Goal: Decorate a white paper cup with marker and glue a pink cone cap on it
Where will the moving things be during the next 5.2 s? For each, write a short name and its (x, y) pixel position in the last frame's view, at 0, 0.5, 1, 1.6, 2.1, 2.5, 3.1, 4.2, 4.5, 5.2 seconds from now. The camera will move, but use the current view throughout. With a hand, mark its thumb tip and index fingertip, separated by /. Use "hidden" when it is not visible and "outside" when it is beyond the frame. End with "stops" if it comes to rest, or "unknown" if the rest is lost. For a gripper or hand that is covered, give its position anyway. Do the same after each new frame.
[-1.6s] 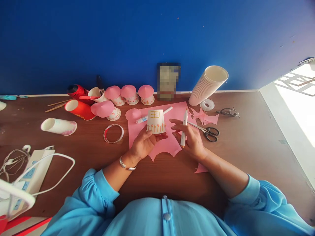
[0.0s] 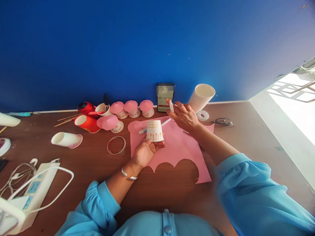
white paper cup with drawn windows and flowers: (155, 130) (155, 131) (155, 131) (156, 132) (156, 131) (156, 132) (156, 132) (162, 140) (165, 138) (160, 136)
white marker with orange end: (171, 106) (170, 100) (170, 101) (170, 102) (171, 102) (173, 105) (171, 108) (180, 135) (181, 133) (194, 143)
left hand: (151, 139)/(158, 135) (152, 139)/(157, 133) (152, 139)/(158, 136) (152, 140)/(159, 136) (152, 139)/(158, 137) (152, 140)/(158, 135) (152, 140)/(159, 135) (157, 146)/(166, 137) (162, 151)/(165, 135) (161, 149)/(161, 133)
right hand: (175, 112)/(166, 112) (172, 108)/(164, 105) (172, 109)/(164, 106) (172, 109)/(165, 107) (173, 109)/(164, 106) (175, 112)/(166, 110) (173, 113)/(163, 111) (166, 151)/(169, 132) (169, 148)/(169, 129) (190, 145)/(180, 132)

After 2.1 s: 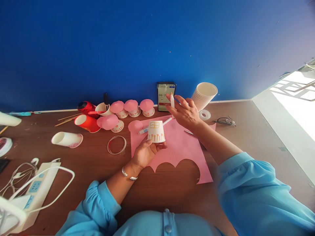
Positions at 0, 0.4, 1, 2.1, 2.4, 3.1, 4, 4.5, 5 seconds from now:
white paper cup with drawn windows and flowers: (156, 131) (156, 132) (157, 132) (163, 140) (165, 138) (161, 136) (161, 137) stops
white marker with orange end: (172, 101) (174, 104) (172, 107) (181, 135) (182, 133) (196, 144) (189, 161) stops
left hand: (152, 139)/(159, 137) (153, 140)/(159, 135) (153, 140)/(160, 135) (157, 146)/(167, 137) (162, 151)/(166, 135) (161, 149)/(161, 133) (165, 150)/(164, 135) (165, 152)/(163, 132) (166, 153)/(164, 139)
right hand: (174, 108)/(164, 106) (176, 111)/(167, 109) (174, 113)/(163, 110) (166, 151)/(170, 132) (170, 148)/(170, 129) (192, 146)/(182, 132) (174, 156)/(175, 158) stops

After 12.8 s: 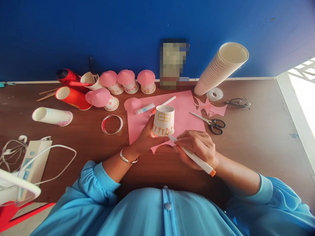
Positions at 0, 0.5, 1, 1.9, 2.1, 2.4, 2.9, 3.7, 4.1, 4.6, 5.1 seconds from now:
white marker with orange end: (191, 155) (191, 154) (194, 148) (187, 124) (198, 124) (198, 152) (194, 151) (195, 151) (194, 149) (198, 149) (198, 148)
left hand: (172, 139)/(165, 118) (170, 139)/(166, 117) (170, 139)/(167, 116) (167, 139)/(170, 118) (164, 133)/(165, 117) (162, 132)/(162, 114) (165, 135)/(164, 116) (164, 135)/(164, 115) (164, 134)/(164, 114) (163, 133)/(163, 114) (160, 128)/(165, 115)
right hand: (177, 144)/(175, 147) (177, 142)/(176, 145) (176, 141)/(178, 145) (171, 134)/(175, 116) (177, 134)/(186, 109) (184, 146)/(179, 142) (180, 145)/(179, 144) (180, 143)/(179, 144) (181, 142)/(180, 143) (184, 142)/(182, 142) (183, 141)/(182, 140)

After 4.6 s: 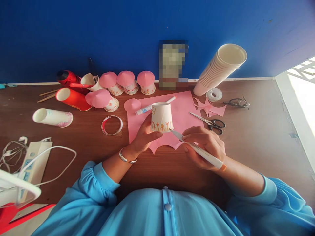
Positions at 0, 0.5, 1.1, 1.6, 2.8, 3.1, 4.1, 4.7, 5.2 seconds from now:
white paper cup with drawn windows and flowers: (161, 117) (163, 117) (163, 117) (163, 117) (166, 123) (168, 122) (163, 117) stops
white marker with orange end: (198, 149) (198, 149) (195, 149) (195, 148) (191, 122) (191, 120) (192, 148) stops
left hand: (163, 133)/(162, 115) (160, 129)/(165, 116) (161, 131)/(165, 116) (162, 130)/(166, 116) (160, 134)/(171, 121) (168, 139)/(170, 117) (166, 132)/(164, 114) stops
right hand: (183, 142)/(182, 142) (183, 142)/(182, 141) (180, 143)/(180, 142) (181, 141)/(181, 141) (169, 139)/(179, 116) (173, 131)/(175, 117) (180, 143)/(177, 142) (178, 142)/(177, 142) (180, 140)/(179, 141)

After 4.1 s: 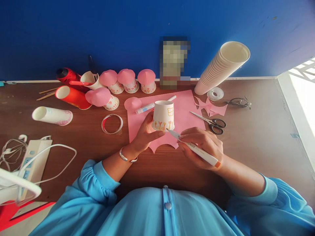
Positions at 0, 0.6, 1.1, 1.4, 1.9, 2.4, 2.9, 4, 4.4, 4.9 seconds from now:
white marker with orange end: (193, 147) (192, 147) (193, 146) (194, 148) (197, 146) (195, 147) (195, 147) (197, 117) (198, 151) (194, 147)
right hand: (181, 142)/(178, 141) (179, 141)/(178, 141) (181, 140)/(180, 140) (182, 141)/(180, 143) (184, 140)/(182, 140) (182, 141)/(180, 141) (182, 140)/(179, 140) (175, 133)/(183, 111) (184, 145)/(177, 140) (182, 142)/(180, 141)

